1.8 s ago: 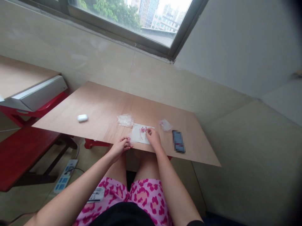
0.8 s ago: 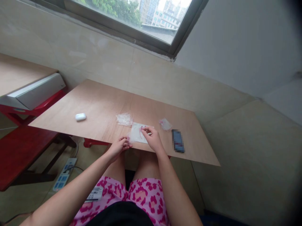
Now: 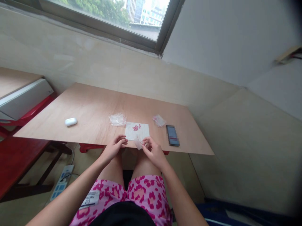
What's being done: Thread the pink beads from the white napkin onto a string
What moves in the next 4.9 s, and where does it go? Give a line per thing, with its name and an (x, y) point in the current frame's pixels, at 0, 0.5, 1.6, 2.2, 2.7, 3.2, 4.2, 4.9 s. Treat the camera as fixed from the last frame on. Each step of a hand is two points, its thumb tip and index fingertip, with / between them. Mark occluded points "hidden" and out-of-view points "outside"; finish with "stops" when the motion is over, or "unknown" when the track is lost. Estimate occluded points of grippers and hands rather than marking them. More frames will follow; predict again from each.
small clear zip bag with pink beads: (139, 143) (134, 162) (133, 161) (132, 158) (135, 154) (135, 152) (161, 120) (160, 121)
left hand: (126, 140)/(126, 137) (136, 160)/(138, 158) (138, 159)/(135, 162) (135, 155)/(132, 159) (134, 150)/(133, 153) (135, 147)/(134, 150) (130, 145)/(130, 141) (122, 124)/(123, 115)
right hand: (143, 146)/(142, 142) (141, 161)/(140, 160) (141, 162)/(138, 160) (144, 161)/(141, 160) (145, 158)/(145, 158) (144, 156)/(145, 157) (165, 122)/(167, 120) (151, 147)/(153, 141)

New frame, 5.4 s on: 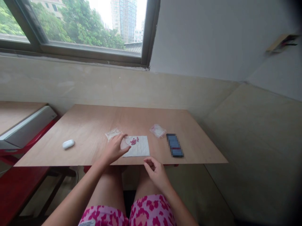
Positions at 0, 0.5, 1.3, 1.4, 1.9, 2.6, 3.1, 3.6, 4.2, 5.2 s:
small clear zip bag: (125, 144) (133, 175) (129, 173) (127, 170) (119, 161) (118, 159) (118, 162) (119, 162) (118, 161) (114, 156)
left hand: (129, 147)/(129, 136) (137, 181)/(138, 167) (133, 178)/(134, 168) (131, 174)/(131, 165) (123, 163)/(123, 158) (122, 162)/(121, 152) (123, 166)/(122, 154) (123, 166)/(122, 154) (122, 164)/(121, 154) (116, 156)/(120, 152)
right hand: (145, 163)/(143, 162) (135, 175)/(134, 180) (133, 175)/(132, 172) (137, 162)/(136, 163) (135, 148)/(134, 146) (132, 147)/(131, 148) (139, 148)/(137, 144) (136, 147)/(136, 145) (130, 148)/(129, 150) (134, 148)/(132, 146)

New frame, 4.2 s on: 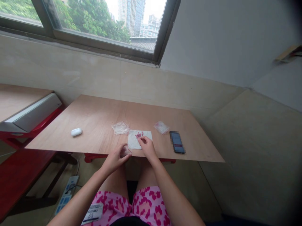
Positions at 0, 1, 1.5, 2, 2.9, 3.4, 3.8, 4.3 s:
small clear zip bag: (126, 151) (123, 146) (121, 153) (120, 156) (121, 152) (121, 153) stops
left hand: (130, 154)/(128, 145) (125, 145)/(128, 143) (122, 143)/(129, 145) (124, 146)/(131, 146) (116, 138)/(129, 144) (118, 139)/(129, 145) (121, 141)/(131, 147) (121, 141)/(130, 147)
right hand: (138, 140)/(136, 142) (140, 141)/(138, 139) (139, 137)/(138, 138) (131, 140)/(130, 143) (144, 140)/(142, 135) (145, 139)/(143, 138) (132, 138)/(131, 139) (138, 137)/(136, 137)

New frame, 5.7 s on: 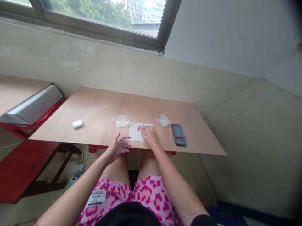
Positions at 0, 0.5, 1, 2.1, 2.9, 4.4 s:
left hand: (121, 132)/(131, 138) (121, 132)/(130, 138) (120, 132)/(130, 138) (125, 136)/(133, 143) (121, 133)/(131, 140) (118, 132)/(126, 139)
right hand: (142, 132)/(141, 130) (142, 132)/(140, 130) (142, 131)/(141, 129) (131, 136)/(129, 138) (142, 132)/(140, 130) (127, 145)/(125, 143)

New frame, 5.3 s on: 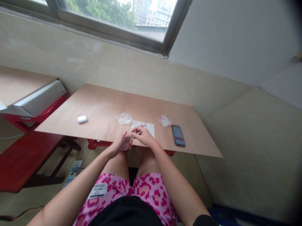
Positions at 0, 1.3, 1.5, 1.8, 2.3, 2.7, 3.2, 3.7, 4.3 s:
small clear zip bag: (127, 142) (126, 142) (126, 141) (125, 141) (127, 143) (128, 146) (138, 147) (139, 146) (141, 150)
left hand: (127, 130)/(134, 140) (124, 128)/(134, 132) (124, 128)/(133, 132) (123, 128)/(133, 132) (126, 130)/(134, 139) (129, 132)/(135, 141) (139, 142)/(143, 146) (142, 150)/(144, 144) (144, 150)/(141, 154)
right hand: (132, 134)/(131, 134) (144, 131)/(141, 128) (144, 131)/(142, 129) (143, 130)/(142, 129) (132, 134)/(131, 135) (133, 140)/(131, 141) (144, 146)/(143, 141) (146, 146)/(145, 141) (144, 150)/(141, 147)

